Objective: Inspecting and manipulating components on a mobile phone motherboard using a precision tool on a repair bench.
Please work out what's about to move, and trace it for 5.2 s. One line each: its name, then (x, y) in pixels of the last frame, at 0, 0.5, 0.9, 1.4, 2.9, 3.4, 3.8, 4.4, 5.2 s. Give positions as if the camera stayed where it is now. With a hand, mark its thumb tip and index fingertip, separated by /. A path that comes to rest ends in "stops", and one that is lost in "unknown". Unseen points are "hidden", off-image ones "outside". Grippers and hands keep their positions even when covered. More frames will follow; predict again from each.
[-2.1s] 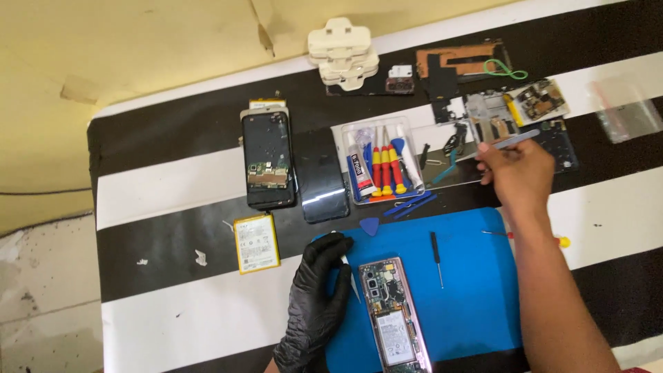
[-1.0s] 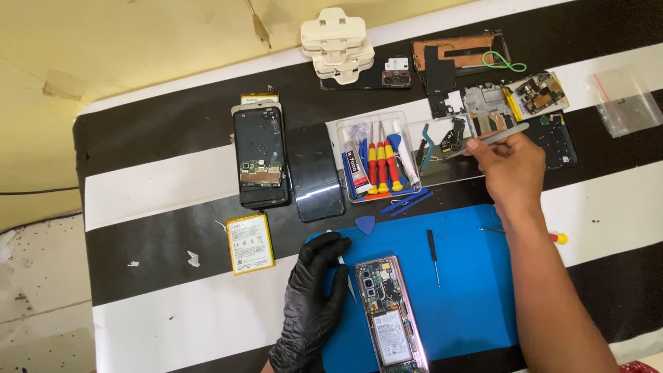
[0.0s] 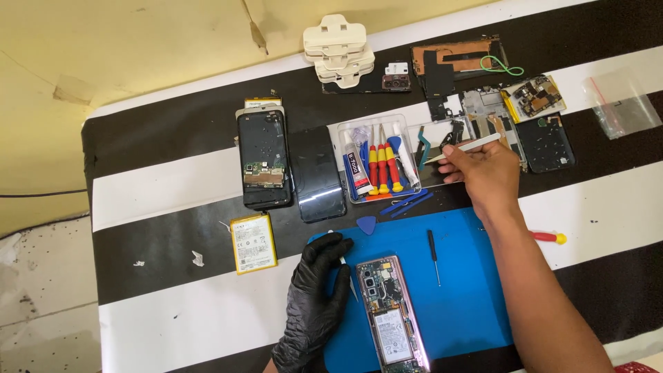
metal tweezers: (466, 147) (473, 148) (518, 197) (463, 331) (450, 327) outside outside (455, 327) (456, 335)
teal flex cable: (426, 149) (430, 151) (466, 202) (418, 333) (400, 335) (408, 334) (408, 332) (408, 332) (395, 325)
right hand: (444, 148)/(454, 148) (451, 148)/(456, 152) (493, 195)/(496, 196) (441, 328)/(441, 329) (428, 331)/(429, 329) outside/(402, 358) outside (428, 336)/(425, 324) (436, 340)/(443, 328)

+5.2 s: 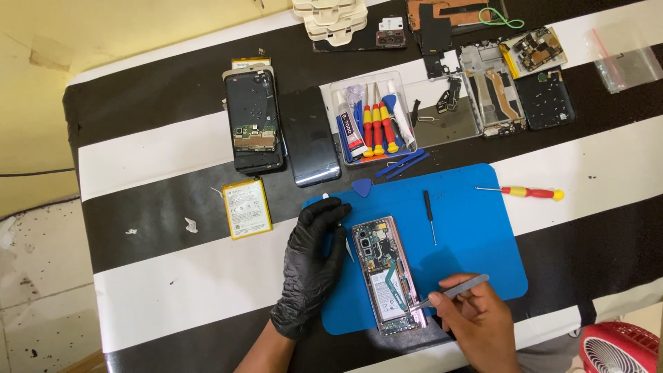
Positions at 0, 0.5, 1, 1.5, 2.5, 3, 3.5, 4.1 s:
metal tweezers: (453, 292) (450, 293) (443, 296) (451, 280) (428, 244) (424, 240) (362, 280) (485, 265)
teal flex cable: (393, 286) (392, 287) (391, 286) (390, 287) (387, 286) (387, 285) (404, 307) (427, 293)
right hand: (433, 297)/(440, 286) (434, 299)/(439, 288) (423, 304)/(427, 293) (435, 290)/(436, 279) (412, 252)/(418, 243) (407, 247)/(410, 243) (368, 307)/(362, 303) (468, 272)/(468, 258)

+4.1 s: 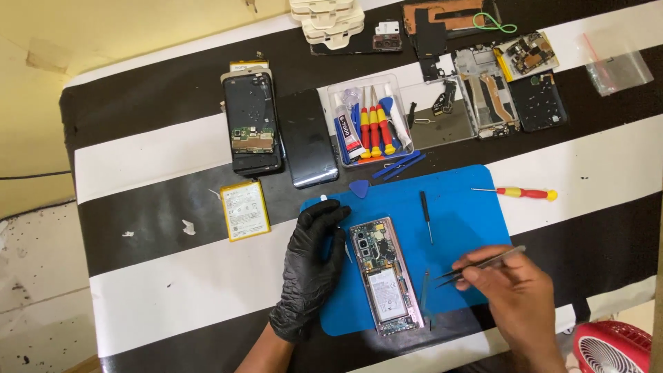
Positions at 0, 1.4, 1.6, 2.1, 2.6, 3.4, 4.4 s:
metal tweezers: (482, 264) (468, 300) (483, 301) (455, 279) (486, 299) (458, 330) (476, 278)
teal flex cable: (425, 293) (427, 311) (430, 299) (405, 278) (409, 276) (413, 268) (423, 268)
right hand: (465, 271)/(465, 257) (452, 304)/(456, 299) (464, 306)/(468, 300) (440, 284)/(440, 276) (465, 306)/(475, 293) (432, 313)/(445, 311) (456, 273)/(460, 272)

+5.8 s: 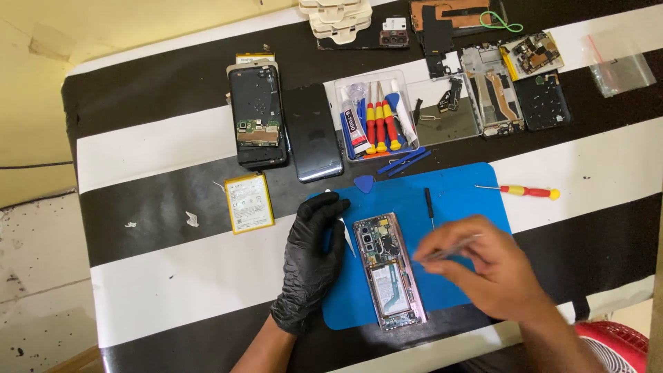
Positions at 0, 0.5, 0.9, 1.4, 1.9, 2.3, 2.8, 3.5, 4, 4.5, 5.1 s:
metal tweezers: (448, 251) (442, 293) (428, 309) (429, 310) (428, 313) (431, 318) (432, 315) (432, 314) (432, 315) (437, 318) hidden
teal flex cable: (394, 290) (394, 289) (396, 295) (393, 294) (393, 294) (394, 294) (395, 293) (397, 292) (398, 293) (404, 243) (404, 243)
left hand: (341, 226)/(342, 204) (383, 255)/(361, 205) (394, 259)/(366, 207) (390, 261)/(365, 207) (390, 260)/(366, 209) (388, 261)/(366, 209) (390, 260)/(366, 210) (388, 261)/(361, 207) (391, 263)/(367, 209) (356, 284)/(406, 210) (359, 272)/(419, 213)
right hand: (430, 266)/(437, 247) (432, 296)/(445, 287) (417, 313)/(431, 305) (418, 316)/(431, 308) (419, 321)/(433, 311) (421, 321)/(435, 314) (423, 317)/(436, 312) (424, 315)/(437, 311) (424, 315)/(436, 313) (428, 339)/(435, 307) (375, 330)/(427, 280)

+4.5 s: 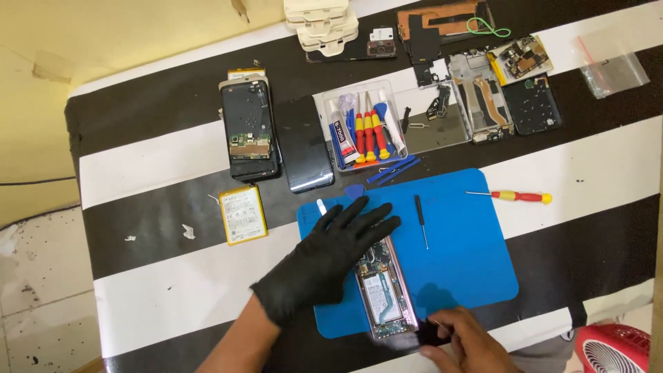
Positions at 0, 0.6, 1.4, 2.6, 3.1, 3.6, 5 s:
metal tweezers: (434, 326) hidden hidden (444, 222) (438, 225) (441, 221) (443, 222)
opened pink phone with exposed motherboard: (384, 283) (385, 284) (384, 260) (370, 256) stops
left hand: (350, 293)/(396, 220) (353, 281)/(409, 223) (353, 283)/(367, 214) (363, 297)/(353, 267) outside/(396, 316) (336, 129)/(337, 109) (344, 256)/(341, 206)
right hand: (425, 348)/(432, 315) (372, 339)/(424, 287) (418, 308)/(427, 242) (425, 220)/(433, 219) (421, 218)/(434, 220) (421, 217)/(435, 221) (427, 218)/(434, 220)

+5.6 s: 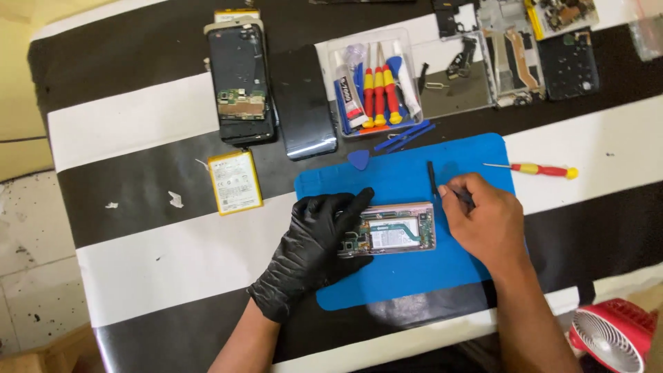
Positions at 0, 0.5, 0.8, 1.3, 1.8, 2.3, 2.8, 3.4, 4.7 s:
metal tweezers: (462, 195) (493, 182) (505, 211) (485, 226) (483, 226) (480, 224) (479, 225) (479, 224) (476, 220)
left hand: (367, 259)/(369, 191) (369, 258)/(369, 193) (353, 223)/(358, 194) (390, 230)/(366, 195) (383, 228)/(366, 194) stops
right hand: (444, 189)/(451, 192) (486, 186)/(475, 179) (497, 213)/(491, 209) (469, 228)/(480, 226) (462, 225)/(474, 222) (463, 220)/(474, 221) (462, 219)/(473, 219) stops

